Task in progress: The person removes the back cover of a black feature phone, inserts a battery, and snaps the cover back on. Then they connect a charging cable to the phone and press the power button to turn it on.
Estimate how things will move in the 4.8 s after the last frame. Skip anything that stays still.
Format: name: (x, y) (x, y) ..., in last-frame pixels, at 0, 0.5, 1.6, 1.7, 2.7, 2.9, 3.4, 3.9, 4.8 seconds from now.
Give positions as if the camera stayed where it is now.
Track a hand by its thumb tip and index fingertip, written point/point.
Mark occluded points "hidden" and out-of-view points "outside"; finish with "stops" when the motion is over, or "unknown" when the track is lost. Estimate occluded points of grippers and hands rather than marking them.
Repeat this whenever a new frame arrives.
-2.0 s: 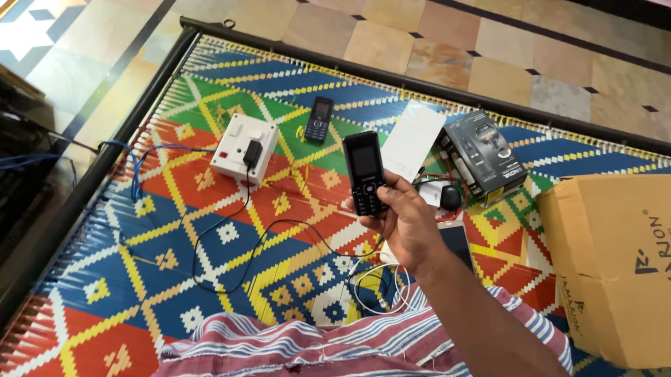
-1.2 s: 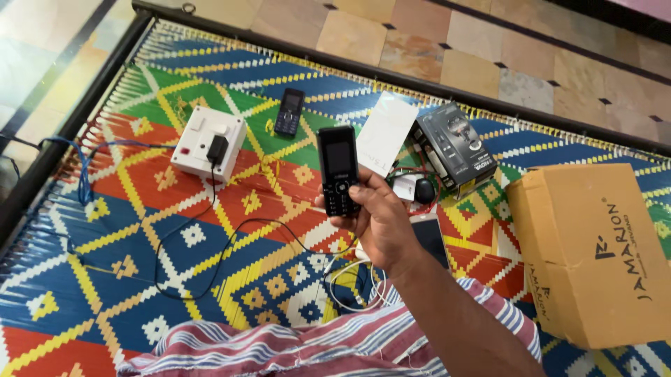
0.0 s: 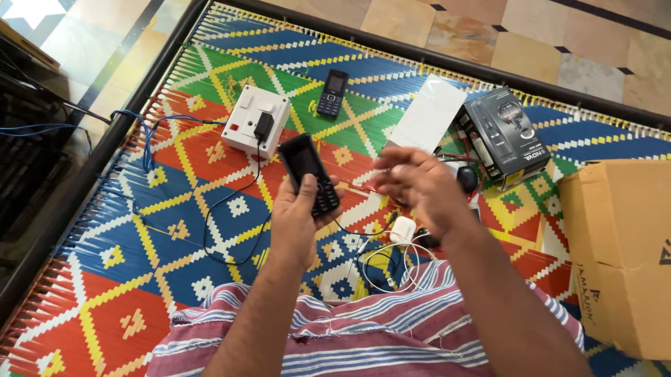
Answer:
black feature phone: (309, 175) (299, 177) (299, 196) (298, 200) (310, 182) (312, 180) (320, 176) stops
black charging cable: (252, 254) (252, 254) (222, 301) (222, 306) (216, 308) (190, 304) (155, 350) (197, 325) (198, 326)
left hand: (308, 178)/(315, 173) (311, 181)/(302, 174) (315, 206)/(301, 192) (314, 210)/(300, 194) (324, 195)/(312, 177) (318, 187)/(313, 177) (325, 183)/(313, 171) (322, 180)/(315, 171) (313, 180)/(312, 171)
right hand: (398, 170)/(387, 156) (383, 237)/(384, 228) (401, 235)/(401, 232) (405, 237)/(405, 234) (390, 218)/(390, 215) (374, 220)/(375, 209) (378, 200)/(379, 190) (362, 217)/(364, 209) (359, 216)/(365, 224)

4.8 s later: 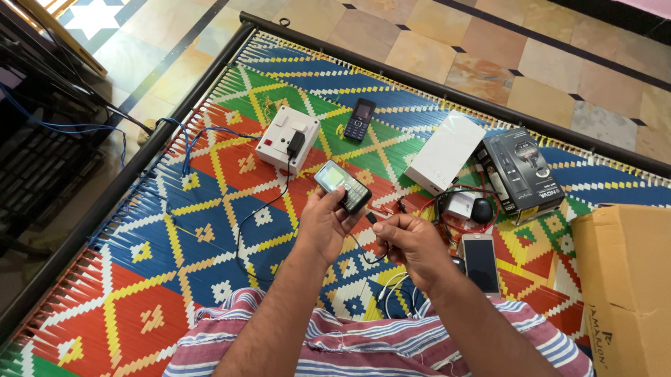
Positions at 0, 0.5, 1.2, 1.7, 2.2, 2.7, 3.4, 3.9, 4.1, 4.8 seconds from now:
black feature phone: (343, 187) (347, 189) (347, 189) (349, 188) (352, 188) (355, 189) (356, 189) (346, 187) (319, 178) (309, 178)
black charging cable: (262, 281) (264, 282) (262, 284) (261, 288) (261, 282) (260, 279) (259, 282) (257, 287) (242, 277) (254, 266)
left hand: (338, 190)/(336, 182) (344, 191)/(342, 184) (347, 192)/(335, 183) (350, 196)/(309, 173) (354, 195)/(318, 164) (359, 198)/(320, 167) (360, 200)/(320, 169) (351, 196)/(344, 182) (324, 183)/(315, 173) (321, 183)/(304, 180)
right hand: (378, 226)/(384, 235) (378, 226)/(387, 238) (378, 227)/(388, 239) (380, 229)/(389, 240) (381, 229)/(389, 239) (385, 229)/(392, 238) (386, 230)/(391, 238) (376, 229)/(375, 238) (374, 214)/(372, 214) (335, 160)/(314, 131)

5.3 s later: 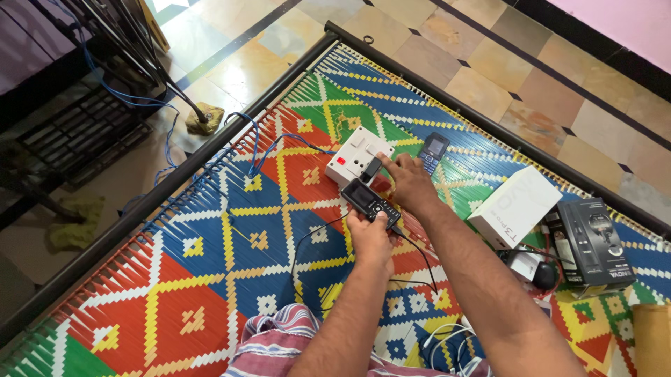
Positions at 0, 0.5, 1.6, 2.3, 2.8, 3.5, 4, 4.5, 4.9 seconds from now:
black feature phone: (370, 204) (394, 201) (476, 236) (476, 251) (468, 247) (438, 232) (415, 221) (413, 226) (420, 230)
black charging cable: (294, 283) (285, 291) (318, 317) (322, 313) (315, 311) (307, 307) (307, 309) (308, 309) (319, 311)
left hand: (383, 215)/(362, 204) (402, 218)/(386, 197) (458, 267)/(456, 235) (453, 257)/(457, 236) (449, 252)/(450, 233) (430, 234)/(427, 225) (408, 228)/(402, 216) (404, 230)/(386, 205) (412, 232)/(399, 210)
right hand: (395, 191)/(380, 157) (418, 197)/(412, 179) (492, 258)/(470, 233) (490, 274)/(468, 242) (486, 269)/(466, 238) (448, 274)/(444, 283) (447, 278)/(439, 286) (452, 281)/(449, 287) (456, 281)/(454, 293)

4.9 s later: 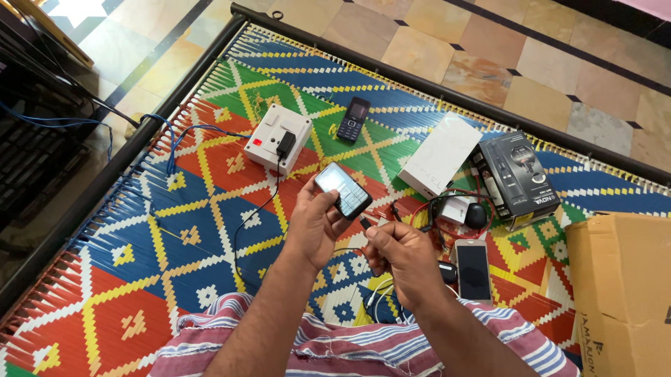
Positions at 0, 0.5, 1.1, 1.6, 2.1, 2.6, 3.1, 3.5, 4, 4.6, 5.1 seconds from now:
black feature phone: (343, 191) (345, 190) (340, 184) (345, 184) (367, 202) (382, 206) (390, 244) (400, 300) (428, 290) (381, 187) (380, 180)
black charging cable: (244, 281) (245, 280) (245, 281) (245, 279) (244, 281) (241, 296) (225, 331) (228, 342) (260, 366) (232, 283) (244, 262)
left hand: (332, 193)/(323, 175) (331, 192)/(323, 173) (332, 187)/(307, 154) (338, 188)/(312, 155) (361, 206)/(344, 162) (368, 216)/(369, 186) (377, 256)/(389, 232) (385, 314)/(399, 295) (405, 307)/(420, 264) (365, 200)/(372, 178) (365, 190)/(371, 173)
right hand: (373, 230)/(375, 242) (375, 230)/(377, 244) (378, 230)/(376, 243) (379, 229)/(375, 236) (383, 221)/(374, 211) (400, 225)/(385, 199) (403, 265)/(387, 235) (417, 320)/(395, 291) (450, 324)/(416, 287) (397, 203)/(377, 180) (392, 197)/(377, 174)

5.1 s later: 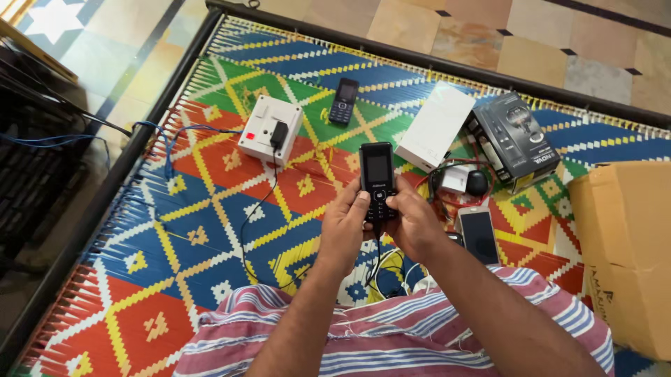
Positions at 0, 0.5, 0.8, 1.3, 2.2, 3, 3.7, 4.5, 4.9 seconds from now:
black feature phone: (379, 182) (379, 185) (382, 187) (379, 186) (378, 187) (374, 188) (343, 186) (351, 189) (350, 188)
black charging cable: (256, 278) (267, 282) (264, 284) (265, 280) (269, 281) (271, 281) stops
left hand: (364, 195)/(369, 175) (366, 199)/(369, 178) (369, 201)/(370, 181) (367, 202)/(367, 180) (365, 203)/(366, 181) (363, 202)/(365, 185) (355, 195)/(362, 194) (365, 200)/(358, 190) (366, 201)/(354, 187)
right hand: (392, 199)/(375, 177) (393, 200)/(375, 181) (395, 203)/(376, 182) (394, 203)/(376, 184) (394, 203)/(374, 184) (382, 204)/(370, 185) (362, 230)/(348, 196) stops

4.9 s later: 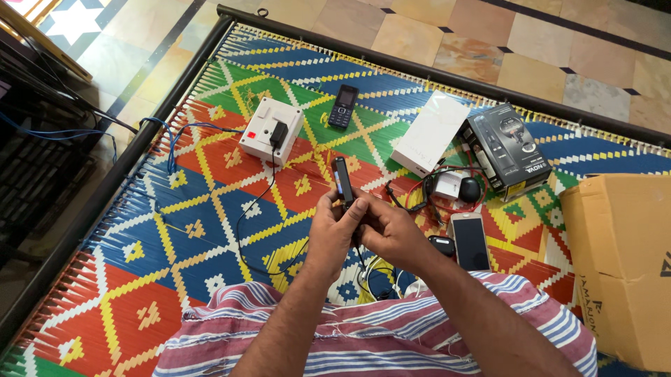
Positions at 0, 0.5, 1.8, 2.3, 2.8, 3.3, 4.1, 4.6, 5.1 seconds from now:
black feature phone: (344, 188) (343, 186) (371, 205) (373, 208) (375, 210) (361, 193) (370, 193) stops
left hand: (359, 202)/(349, 190) (357, 202)/(345, 188) (389, 230)/(364, 196) (378, 220)/(365, 197) (368, 213)/(369, 197) (348, 199)/(355, 183) (353, 206)/(353, 177) stops
right hand: (359, 229)/(344, 191) (363, 222)/(348, 190) (395, 182)/(384, 176) (395, 182)/(386, 171) (376, 205)/(382, 173) (390, 196)/(367, 189) (385, 211)/(360, 180) stops

